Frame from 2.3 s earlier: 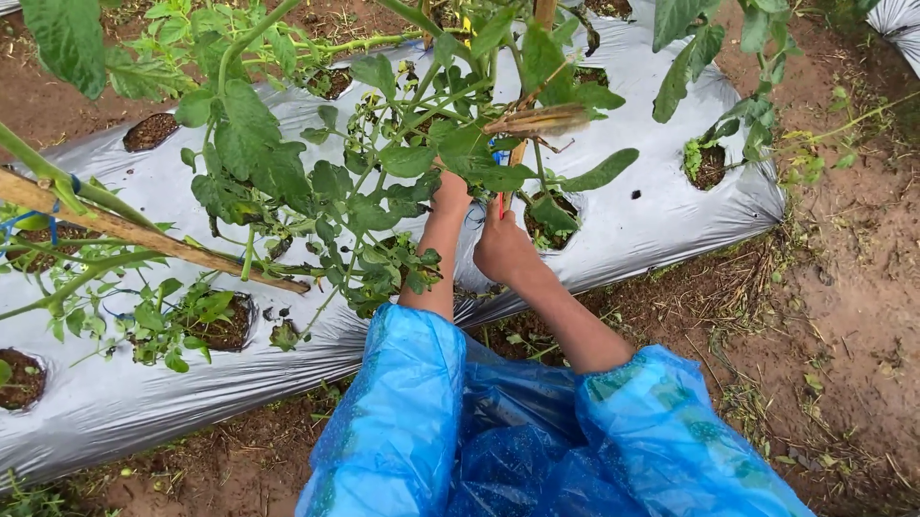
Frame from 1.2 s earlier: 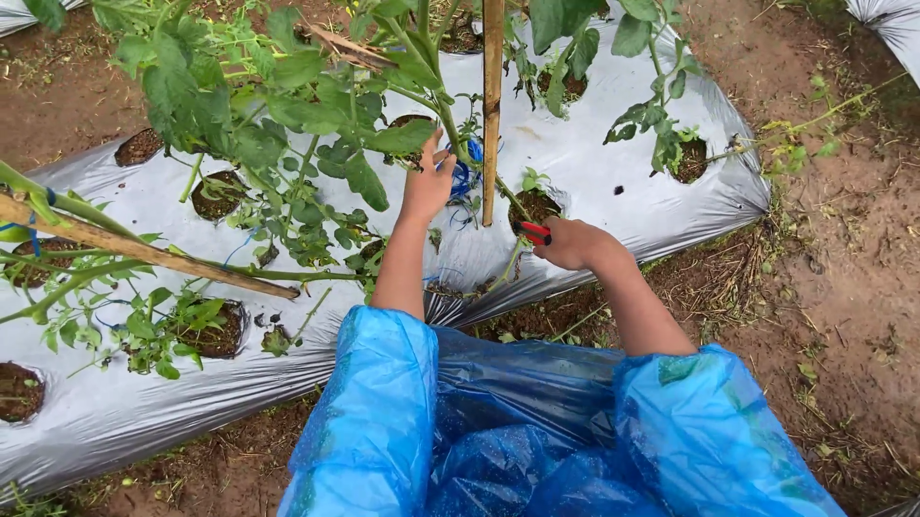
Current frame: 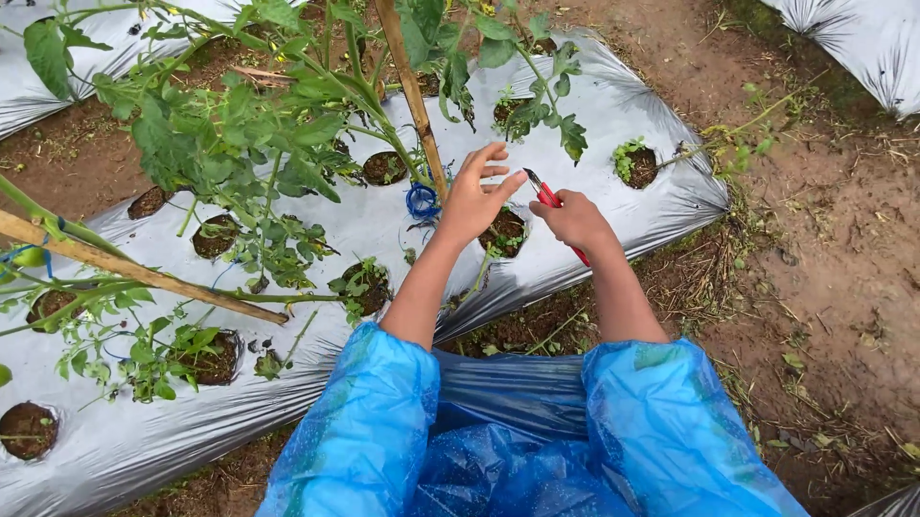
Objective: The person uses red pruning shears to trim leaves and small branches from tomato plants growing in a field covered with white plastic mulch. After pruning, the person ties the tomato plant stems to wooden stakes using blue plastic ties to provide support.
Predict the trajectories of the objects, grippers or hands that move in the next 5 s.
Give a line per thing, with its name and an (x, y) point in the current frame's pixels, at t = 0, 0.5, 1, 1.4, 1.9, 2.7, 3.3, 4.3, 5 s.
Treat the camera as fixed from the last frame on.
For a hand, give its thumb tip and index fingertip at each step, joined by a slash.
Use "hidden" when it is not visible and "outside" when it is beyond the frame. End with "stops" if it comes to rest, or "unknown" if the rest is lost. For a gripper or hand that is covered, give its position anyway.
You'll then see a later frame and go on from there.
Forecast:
red pruning shears: (549, 198) (583, 180) (522, 176) (504, 171) (512, 180) (503, 201) (509, 202) (448, 234) (413, 221)
tomato branch with broad dark leaves: (551, 109) (523, 113) (483, 150) (473, 156) (477, 158) (474, 158) (466, 155) (460, 72) (460, 72)
tomato sprig with small wilted leaves: (273, 247) (273, 247) (273, 247) (273, 247) (273, 247) (273, 247) (273, 247) (273, 247) (346, 239)
left hand: (520, 172)/(499, 147) (508, 114)/(520, 112) (477, 157)/(481, 145) (478, 162)/(479, 151) (480, 165)/(483, 155) (480, 163)/(480, 148) (468, 161)/(469, 148) (226, 221)/(236, 206) (347, 223)/(347, 222)
right hand: (534, 209)/(547, 213) (566, 177)/(567, 196) (506, 174)/(512, 185) (498, 170)/(507, 194) (501, 171)/(517, 207) (479, 198)/(508, 223) (480, 197)/(514, 223) (433, 243)/(452, 250) (400, 223)/(406, 219)

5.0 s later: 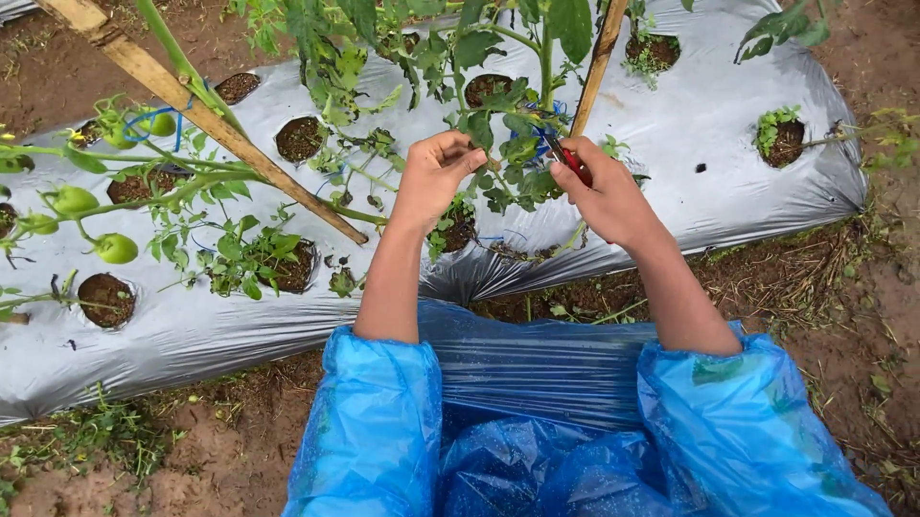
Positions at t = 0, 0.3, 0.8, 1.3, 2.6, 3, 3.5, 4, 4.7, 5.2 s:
red pruning shears: (571, 161) (589, 175) (562, 189) (561, 188) (560, 189) (566, 188) (561, 196) stops
tomato sprig with small wilted leaves: (496, 169) (497, 165) (505, 165) (501, 164) (510, 168) (502, 164) (512, 171) stops
left hand: (483, 150)/(482, 149) (462, 128)/(460, 130) (471, 144)/(466, 143) (467, 135)/(465, 130) (493, 147)/(488, 142) (475, 140)/(471, 135) (503, 154)/(496, 145) (513, 163)/(508, 156) (491, 145)/(494, 148) (492, 143)/(496, 147)
right hand: (559, 161)/(558, 157) (570, 168)/(575, 182) (541, 182)/(556, 211) (538, 182)/(561, 216) (538, 179)/(572, 224) (541, 176)/(572, 220) (532, 187)/(561, 216) (527, 191)/(555, 219) (524, 193)/(550, 207) (525, 194)/(552, 210)

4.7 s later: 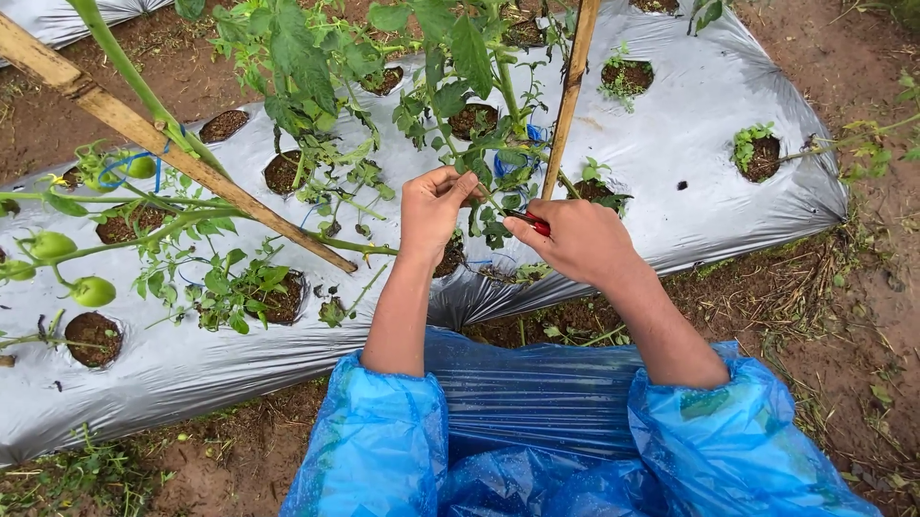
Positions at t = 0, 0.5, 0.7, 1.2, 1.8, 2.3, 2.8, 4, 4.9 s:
left hand: (474, 173)/(477, 175) (475, 171)/(479, 174) (474, 170)/(478, 173) (464, 167)/(470, 169) (490, 180)/(492, 179) (436, 162)/(438, 167) (467, 171)/(468, 166) (460, 154)/(463, 152) (454, 148)/(449, 153)
right hand: (506, 220)/(534, 231) (507, 220)/(536, 234) (507, 217)/(537, 233) (504, 220)/(536, 231) (512, 198)/(545, 238) (512, 199)/(557, 241) (526, 193)/(558, 239) (497, 230)/(526, 252) (500, 226)/(537, 240)

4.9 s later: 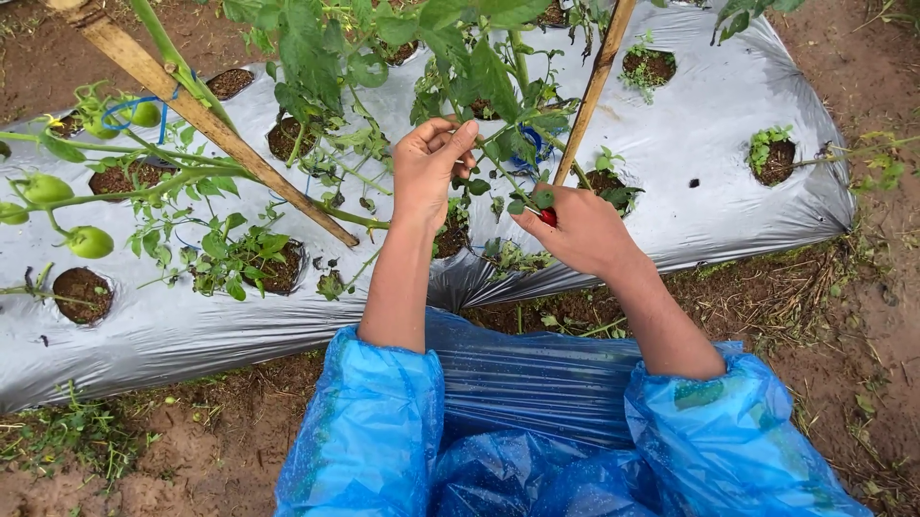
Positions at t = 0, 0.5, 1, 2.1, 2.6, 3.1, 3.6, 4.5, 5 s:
red pruning shears: (546, 215) (540, 188) (525, 197) (574, 179) (554, 180) hidden hidden hidden (543, 206)
tomato sprig with small wilted leaves: (503, 169) (535, 167) (538, 166) (506, 171) (501, 172) (505, 180) (505, 179) (540, 175) (524, 187)
left hand: (474, 124)/(467, 129) (501, 133)/(492, 138) (506, 134)/(495, 140) (495, 140)/(477, 121) (491, 141)/(480, 120) (509, 153)/(494, 133) (490, 137)/(493, 131) (474, 127)/(477, 134) (433, 125)/(442, 122)
right hand: (516, 208)/(551, 226) (526, 183)/(538, 171) (505, 194)/(522, 186) (549, 178)/(556, 186) (537, 181)/(549, 207) (529, 162)/(539, 204) (531, 170)/(543, 208) (536, 174)/(545, 214) (531, 221)/(545, 208)

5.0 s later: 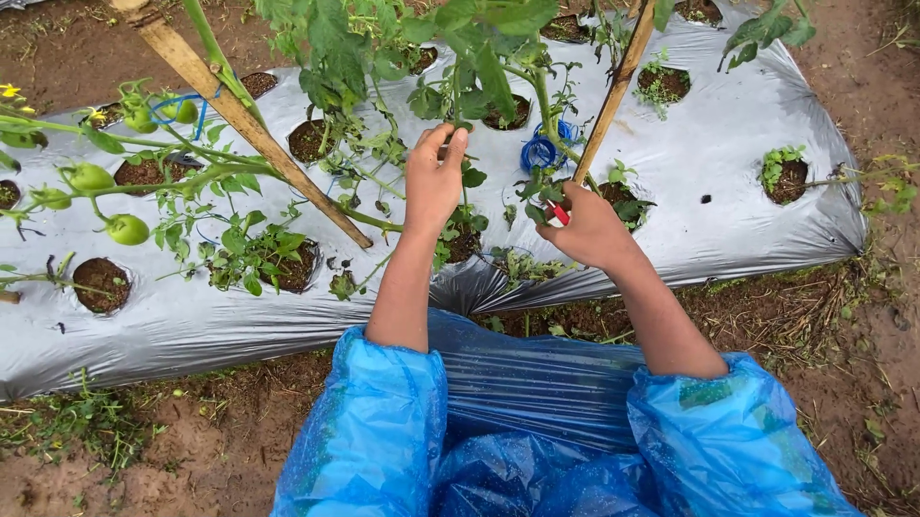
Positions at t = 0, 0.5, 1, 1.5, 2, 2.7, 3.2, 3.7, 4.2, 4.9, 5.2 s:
red pruning shears: (559, 214) (560, 204) (587, 191) (593, 191) (590, 199) (522, 140) (504, 142) (514, 153) (536, 171) (569, 146) (585, 134)
tomato sprig with small wilted leaves: (542, 194) (571, 167) (572, 162) (580, 164) (572, 178) hidden hidden hidden hidden hidden hidden
leafy green tomato branch: hidden hidden hidden (504, 75) (495, 72) (458, 105) (454, 105) (460, 111) (442, 82) (488, 113) (517, 111)
left hand: (456, 131)/(464, 128) (444, 131)/(440, 133) (374, 184)/(344, 146) (441, 212)/(441, 216) (457, 98)/(484, 74) (470, 141)/(469, 132) (477, 150)/(478, 142) (481, 158)/(479, 149) (433, 147)/(433, 136) (488, 147)/(484, 120) (516, 168)/(512, 131)
right hand: (547, 228)/(561, 215) (520, 177)/(523, 185) (556, 164)/(549, 168) (560, 166)/(554, 170) (553, 183)/(550, 200) (494, 145)/(509, 141) (475, 151)/(503, 156) (481, 157)/(511, 156) (506, 185)/(526, 183) (547, 145)/(555, 154) (563, 123)/(571, 141)

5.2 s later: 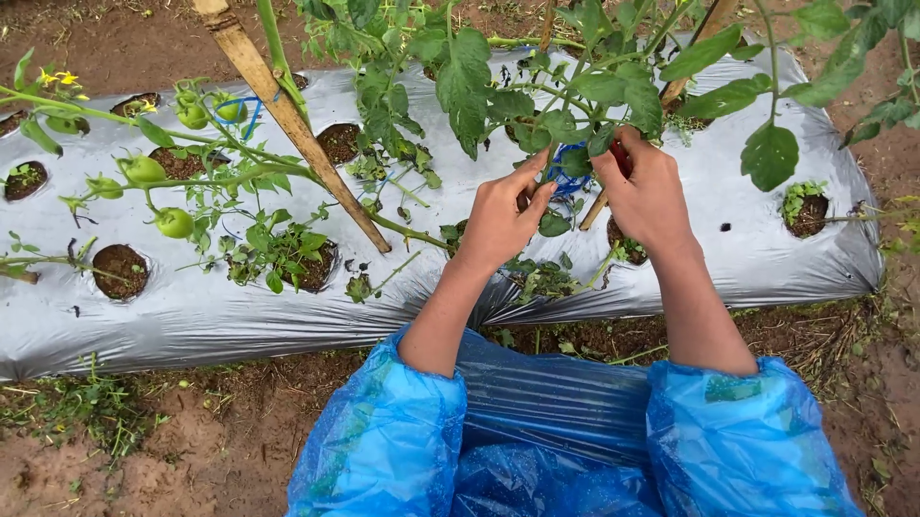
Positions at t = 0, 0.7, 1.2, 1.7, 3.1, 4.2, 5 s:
red pruning shears: (620, 155) (606, 145) (609, 143) (599, 169) (595, 205) (529, 176) (503, 173)
leafy green tomato branch: (553, 129) (564, 134) (561, 139) (542, 121) (441, 118) (475, 178) (475, 187)
left hand: (547, 184)/(547, 147) (555, 190)/(557, 155) (548, 189)/(550, 159) (531, 169)/(534, 143) (422, 152)/(431, 140) (461, 215)/(469, 199) (467, 217)/(475, 203)
right hand: (599, 143)/(604, 161) (582, 129)/(598, 140) (580, 136)/(613, 158) (583, 154)/(600, 171) (542, 193)/(557, 191) (497, 183)/(525, 157) (479, 172)/(492, 161)

